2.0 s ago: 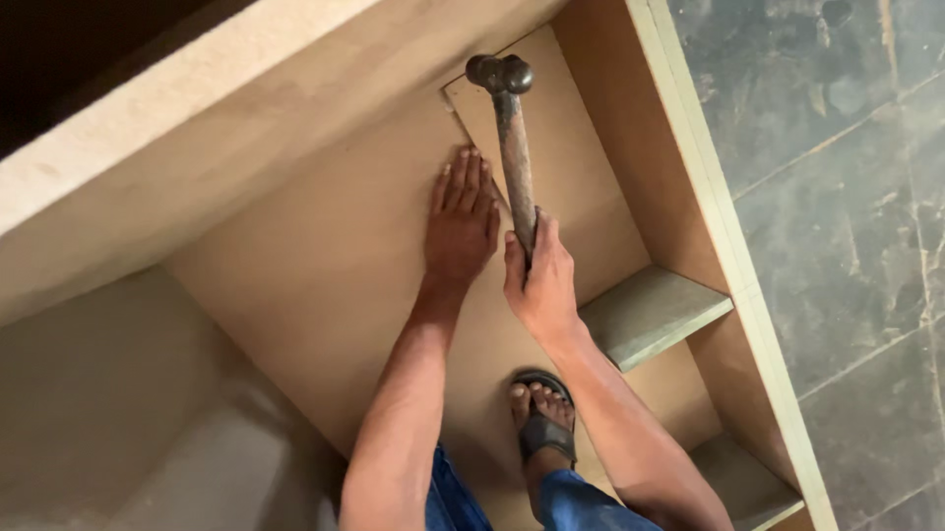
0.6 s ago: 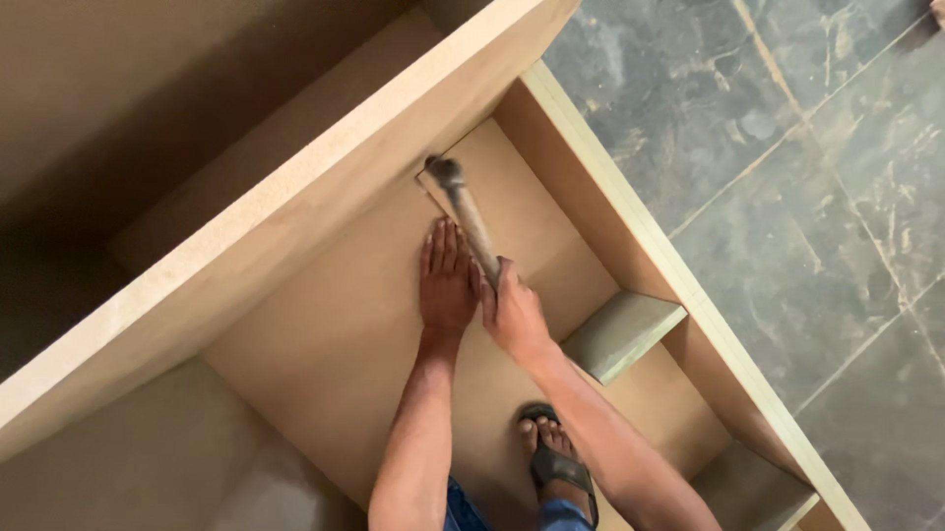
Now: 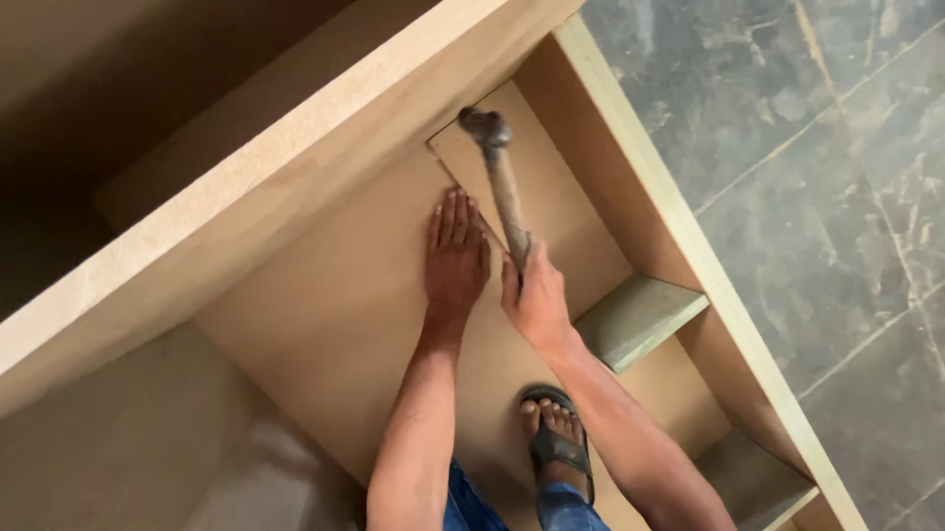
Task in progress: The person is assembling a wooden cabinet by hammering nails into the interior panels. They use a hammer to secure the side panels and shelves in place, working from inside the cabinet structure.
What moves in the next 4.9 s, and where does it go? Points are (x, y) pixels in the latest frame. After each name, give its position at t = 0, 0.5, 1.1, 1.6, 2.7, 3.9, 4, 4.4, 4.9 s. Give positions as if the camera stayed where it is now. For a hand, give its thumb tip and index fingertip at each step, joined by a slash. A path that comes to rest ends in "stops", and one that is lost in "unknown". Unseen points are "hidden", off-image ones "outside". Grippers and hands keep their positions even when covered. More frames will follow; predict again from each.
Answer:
ball-peen hammer: (503, 189) (497, 184) (489, 195) (490, 200) (497, 192) (532, 265) (536, 280) (546, 277) (559, 270)
left hand: (480, 233)/(468, 199) (480, 236)/(468, 198) (477, 235)/(466, 199) (480, 237)/(468, 201) (481, 238)/(469, 200) (427, 363)/(428, 354) (427, 373)/(430, 366) (456, 325)/(453, 317) (489, 256)/(491, 250)
right hand: (508, 257)/(525, 234) (503, 257)/(522, 229) (501, 254)/(518, 224) (494, 262)/(512, 232) (501, 251)/(519, 224) (518, 299)/(528, 292) (521, 315)/(532, 302) (533, 326)/(544, 321) (539, 312)/(548, 312)

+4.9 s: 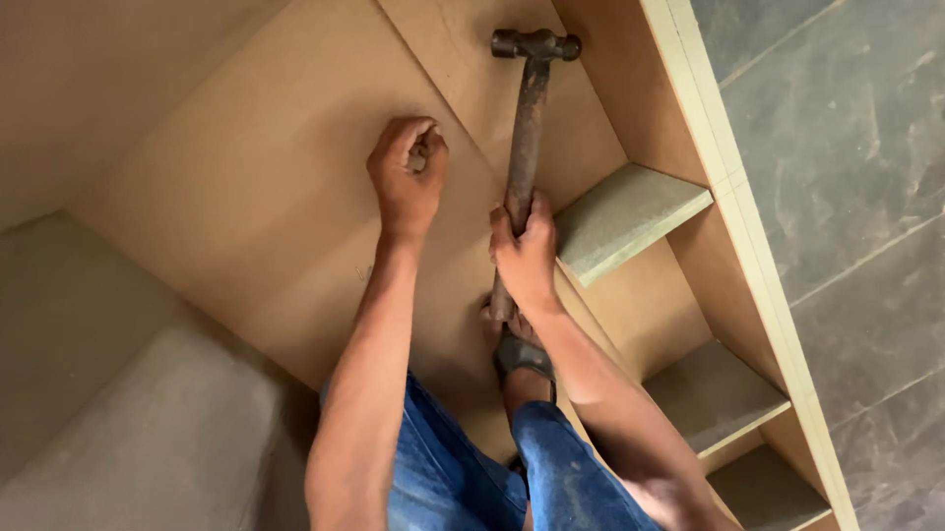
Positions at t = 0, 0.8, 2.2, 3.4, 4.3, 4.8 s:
ball-peen hammer: (523, 155) (511, 159) (512, 207) (494, 201) (511, 188) (521, 197)
small steel nail: (433, 131) (458, 110) (451, 114) hidden hidden hidden
left hand: (431, 135)/(432, 126) (453, 109)/(455, 98) (455, 132)/(450, 112) (485, 207)/(487, 162) stops
right hand: (495, 209)/(507, 209) (487, 221)/(502, 213) (502, 267)/(519, 246) (494, 264)/(514, 238) (502, 254)/(523, 234) (506, 256)/(531, 242)

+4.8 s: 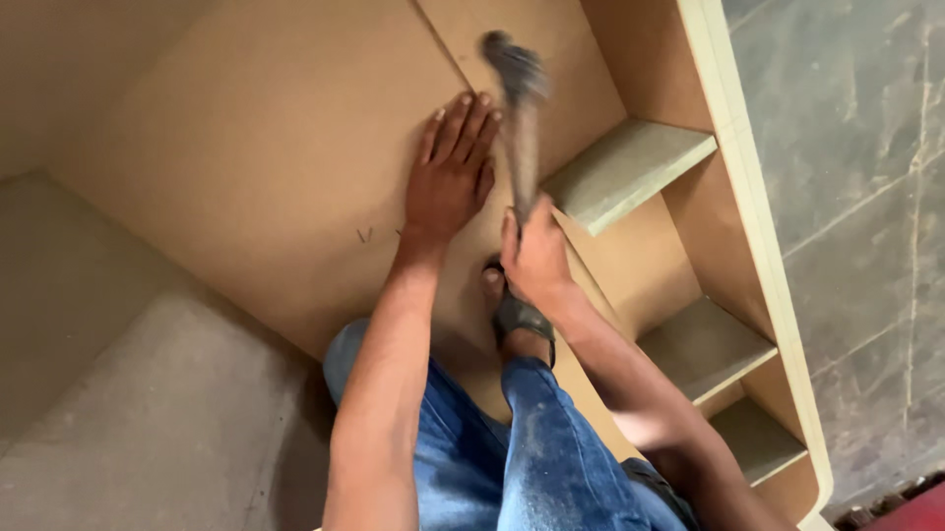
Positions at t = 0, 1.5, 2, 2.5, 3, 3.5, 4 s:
ball-peen hammer: (523, 155) (505, 137) (542, 160) (520, 146) (509, 128) (547, 211) (637, 203)
left hand: (488, 164)/(491, 123) (486, 157)/(491, 113) (485, 164)/(490, 118) (484, 168)/(489, 123) (485, 161)/(491, 116) (351, 222)/(348, 213) (351, 259)/(363, 243)
right hand: (509, 215)/(533, 201) (502, 211)/(522, 193) (516, 216)/(534, 196) (505, 214)/(529, 203) (504, 197)/(523, 184) (538, 270)/(551, 262) (616, 272)/(624, 261)

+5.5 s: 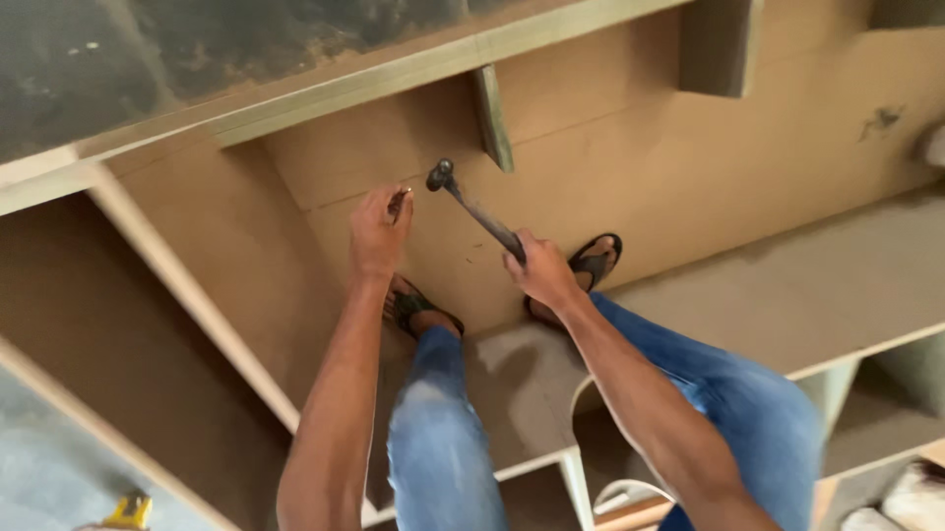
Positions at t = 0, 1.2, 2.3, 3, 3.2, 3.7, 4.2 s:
ball-peen hammer: (484, 221) (506, 208) (509, 217) (522, 222) (500, 204) (512, 216) (503, 201)
small steel nail: (406, 192) (472, 152) (467, 155) (467, 155) (467, 155) (467, 155) hidden
left hand: (409, 195)/(400, 186) (468, 155)/(465, 150) (459, 164)/(445, 130) stops
right hand: (504, 253)/(513, 242) (508, 237)/(522, 222) (512, 248)/(524, 234) (514, 243)/(523, 233) (509, 240)/(520, 226) stops

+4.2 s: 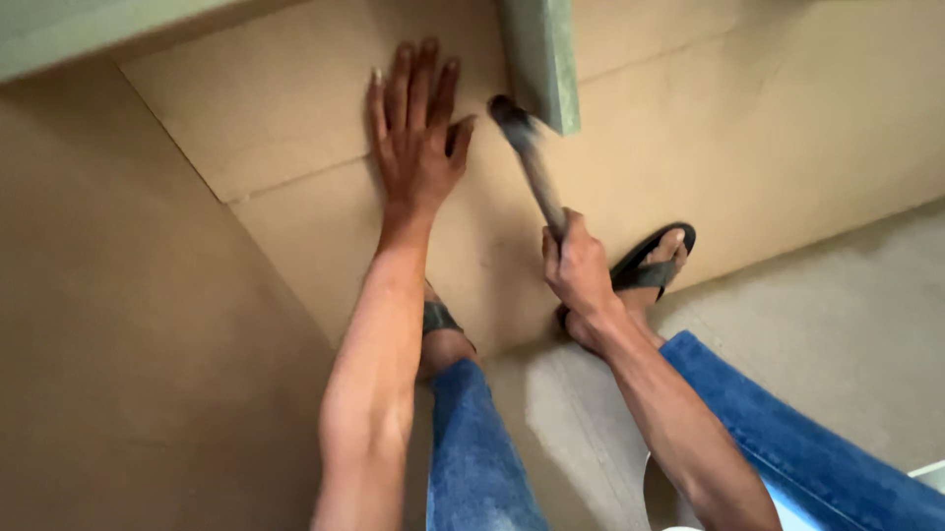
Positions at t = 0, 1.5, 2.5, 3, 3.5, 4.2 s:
small steel nail: (497, 243) (497, 243) (497, 243) (497, 243) (473, 184) (423, 60)
left hand: (470, 118)/(452, 58) (444, 162)/(451, 109) (444, 163)/(449, 107) (442, 158)/(449, 104) (496, 254)/(503, 238) (419, 67)/(414, 58)
right hand: (546, 229)/(564, 208) (542, 227)/(557, 207) (538, 223)/(558, 202) (540, 218)/(562, 193) (552, 220)/(570, 195) (532, 227)/(542, 205)

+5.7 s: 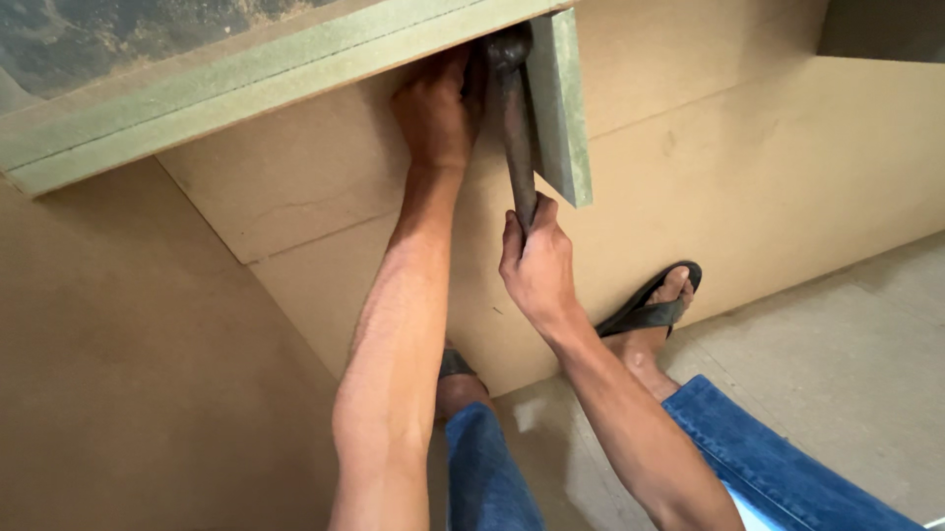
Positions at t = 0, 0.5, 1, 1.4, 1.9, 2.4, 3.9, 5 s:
ball-peen hammer: (518, 150) (528, 162) (524, 147) (517, 146) (531, 208) (534, 213) (525, 231) (522, 230)
left hand: (475, 63)/(471, 43) (465, 78)/(460, 55) (477, 146)/(469, 87) (479, 142)/(472, 82) (470, 111)/(462, 63) (482, 60)/(471, 35) (470, 53)/(463, 41) (481, 58)/(473, 41)
right hand: (511, 216)/(528, 205) (517, 226)/(535, 208) (516, 216)/(530, 206) (517, 217)/(529, 213) (524, 267)/(539, 250) (525, 272)/(539, 253) (519, 286)/(531, 272) (514, 285)/(527, 268)

